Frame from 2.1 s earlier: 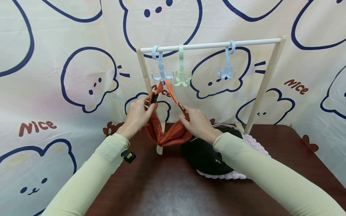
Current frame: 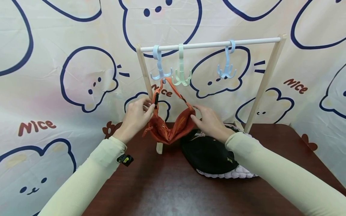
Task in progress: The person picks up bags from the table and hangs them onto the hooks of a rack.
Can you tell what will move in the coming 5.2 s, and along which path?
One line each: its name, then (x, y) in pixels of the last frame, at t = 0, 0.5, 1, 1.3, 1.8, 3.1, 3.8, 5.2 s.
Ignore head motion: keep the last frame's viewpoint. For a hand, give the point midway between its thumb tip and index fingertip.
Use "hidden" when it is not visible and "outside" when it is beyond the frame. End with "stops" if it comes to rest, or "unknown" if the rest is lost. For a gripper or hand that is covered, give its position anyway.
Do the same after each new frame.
orange waist bag: (171, 132) (171, 132) (173, 131) (175, 126) stops
left hand: (150, 104) (152, 105) (156, 107) (160, 110) (165, 116) (177, 126) (182, 132) (191, 139)
right hand: (187, 111) (190, 115) (193, 120) (196, 122) (199, 126) (210, 131) (217, 131) (222, 132)

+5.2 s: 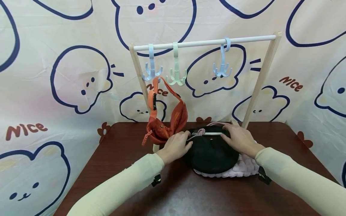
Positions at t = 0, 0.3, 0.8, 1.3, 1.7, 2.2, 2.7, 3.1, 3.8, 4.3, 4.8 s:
right hand: (218, 132) (220, 131) (220, 130) (222, 131) (224, 130) (224, 130) (224, 130) (225, 129) (226, 130) (224, 129) (224, 132)

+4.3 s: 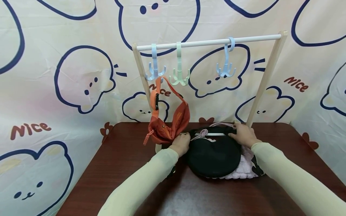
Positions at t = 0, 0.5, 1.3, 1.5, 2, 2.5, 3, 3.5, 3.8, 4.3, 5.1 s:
black shoulder bag: (214, 158) (214, 161) (214, 161) (213, 162) (213, 163) (216, 169) (216, 173) (216, 177) (216, 180) (216, 185) (217, 187)
left hand: (185, 141) (186, 141) (184, 142) (183, 142) (183, 141) (185, 140) (186, 142) (186, 146) (186, 148) (187, 149) (188, 152)
right hand: (227, 129) (227, 132) (227, 131) (226, 131) (226, 128) (226, 129) (228, 133) (227, 142) (227, 146) (227, 149) (226, 150)

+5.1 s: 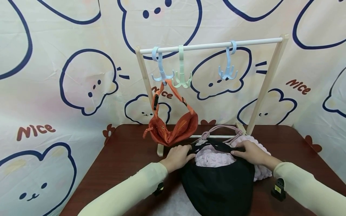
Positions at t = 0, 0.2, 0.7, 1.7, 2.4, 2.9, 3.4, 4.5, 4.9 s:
left hand: (190, 154) (190, 154) (188, 155) (184, 154) (182, 154) (182, 154) (183, 153) stops
right hand: (228, 152) (228, 153) (229, 153) (233, 152) (235, 153) (235, 155) (236, 154) (240, 151) (241, 150)

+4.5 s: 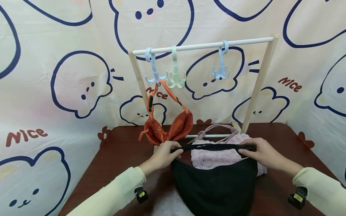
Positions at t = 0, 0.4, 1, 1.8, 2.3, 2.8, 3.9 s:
black shoulder bag: (216, 191) (216, 192) (216, 192) (214, 193) (213, 192) (210, 187) (205, 173)
left hand: (180, 150) (180, 151) (180, 148) (178, 145) (178, 144) (176, 141) (173, 132)
right hand: (235, 149) (236, 148) (237, 146) (235, 143) (233, 141) (232, 138) (224, 130)

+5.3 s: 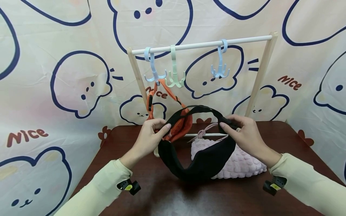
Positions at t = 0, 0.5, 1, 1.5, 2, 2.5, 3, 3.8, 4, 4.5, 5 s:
black shoulder bag: (201, 167) (199, 164) (197, 161) (194, 158) (193, 155) (192, 151) (191, 148) (190, 144) (190, 144) (190, 145) (189, 148)
left hand: (168, 127) (167, 125) (166, 120) (163, 116) (162, 112) (162, 106) (162, 101) (163, 95) (163, 95) (164, 96) (166, 100)
right hand: (218, 123) (217, 120) (215, 116) (211, 113) (210, 109) (207, 104) (205, 99) (202, 92) (201, 92) (198, 93) (196, 98)

